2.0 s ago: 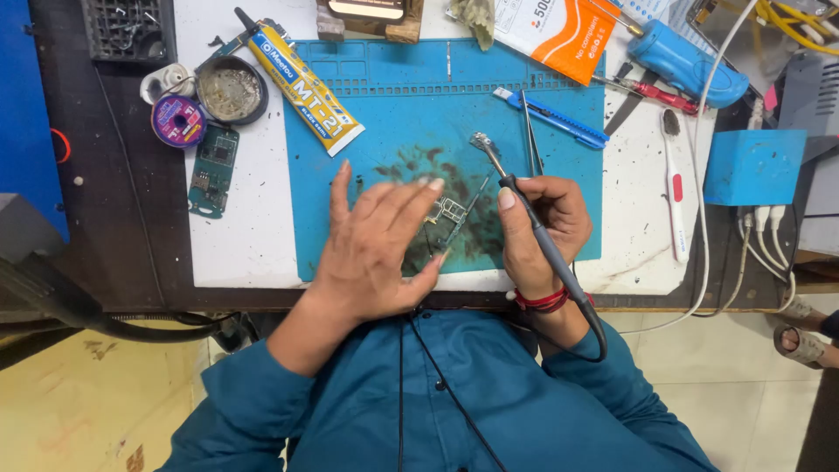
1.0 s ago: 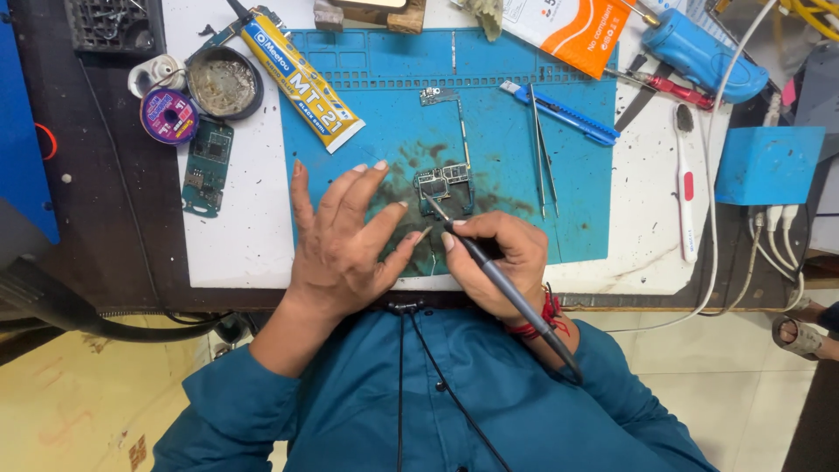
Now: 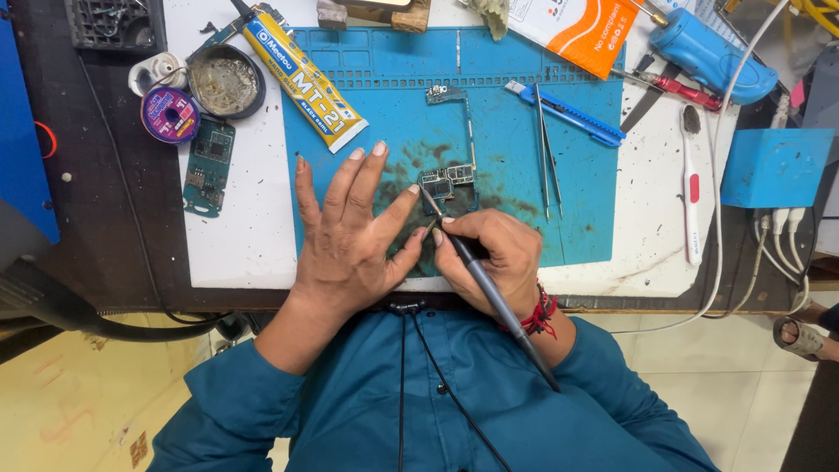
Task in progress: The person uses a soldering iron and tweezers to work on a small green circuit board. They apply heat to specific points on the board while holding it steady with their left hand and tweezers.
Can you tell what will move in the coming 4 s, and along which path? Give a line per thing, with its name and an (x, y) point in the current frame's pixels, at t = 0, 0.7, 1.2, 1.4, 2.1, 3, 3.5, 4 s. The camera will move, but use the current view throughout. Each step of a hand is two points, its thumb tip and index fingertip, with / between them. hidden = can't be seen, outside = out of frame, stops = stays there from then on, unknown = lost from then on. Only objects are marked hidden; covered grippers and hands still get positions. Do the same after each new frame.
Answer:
grey soldering iron: (482, 279) (481, 280) (483, 281) (484, 280) (480, 285) (495, 278) (503, 270) (490, 274)
right hand: (418, 215)/(432, 203) (406, 208)/(419, 193) (439, 236)/(449, 226) (441, 235)/(451, 224) (438, 241)/(445, 228) (451, 225)/(461, 206) (449, 207)/(460, 158) (427, 207)/(443, 196)

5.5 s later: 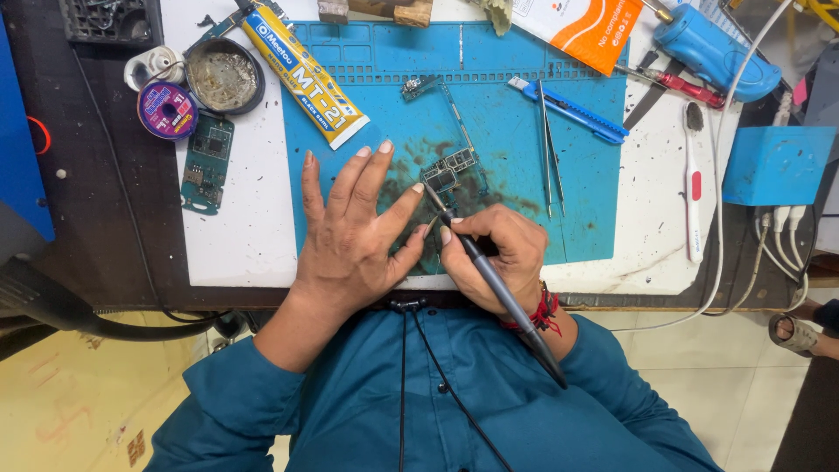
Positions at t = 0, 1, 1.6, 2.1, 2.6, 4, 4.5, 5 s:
grey soldering iron: (488, 273) (535, 278) (566, 270) (546, 278) (513, 267) (501, 266) stops
metal tweezers: (549, 147) (549, 147) (520, 188) (380, 269) (349, 210) (358, 206) stops
left hand: (426, 231)/(414, 192) (425, 230)/(415, 193) (441, 260)/(437, 221) (398, 226)/(402, 212) (407, 194)/(396, 188) stops
right hand: (435, 217)/(449, 214) (474, 174)/(489, 145) (513, 195)/(563, 168) (504, 206)/(531, 159) (437, 190)/(453, 185) (422, 193)/(437, 187) (422, 193)/(436, 188) (436, 183)/(455, 170)

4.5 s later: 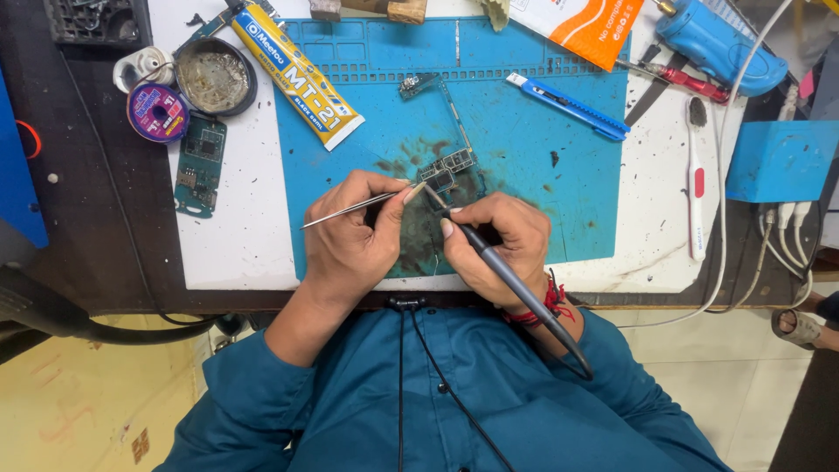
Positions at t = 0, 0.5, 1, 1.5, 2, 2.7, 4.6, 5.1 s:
grey soldering iron: (502, 270) (509, 268) (494, 284) stops
right hand: (423, 196)/(437, 191) (437, 185)/(457, 172) (421, 208)/(431, 202) (415, 213)/(424, 204) (413, 211)/(423, 202) (414, 209)/(425, 203) stops

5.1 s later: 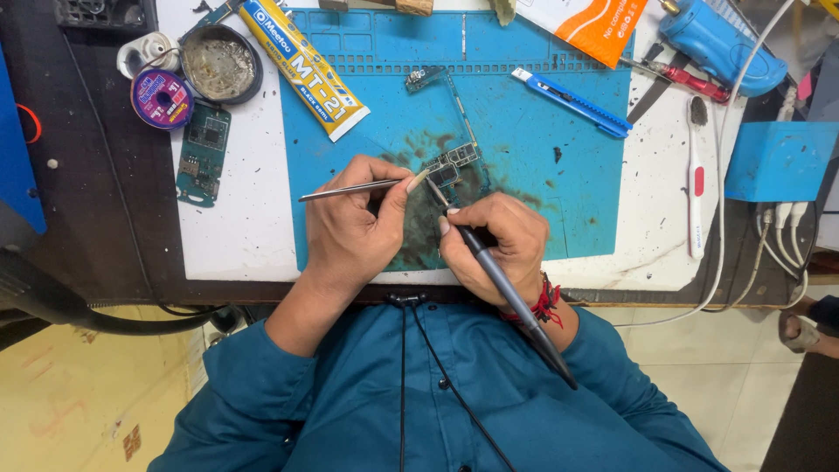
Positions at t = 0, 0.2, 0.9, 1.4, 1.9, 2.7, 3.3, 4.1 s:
right hand: (417, 193)/(431, 188) (417, 191)/(430, 187) (417, 192)/(431, 188) (419, 192)/(430, 185) (422, 195)/(435, 191) (419, 192)/(433, 188) (419, 191)/(433, 185) (444, 217)/(455, 214)

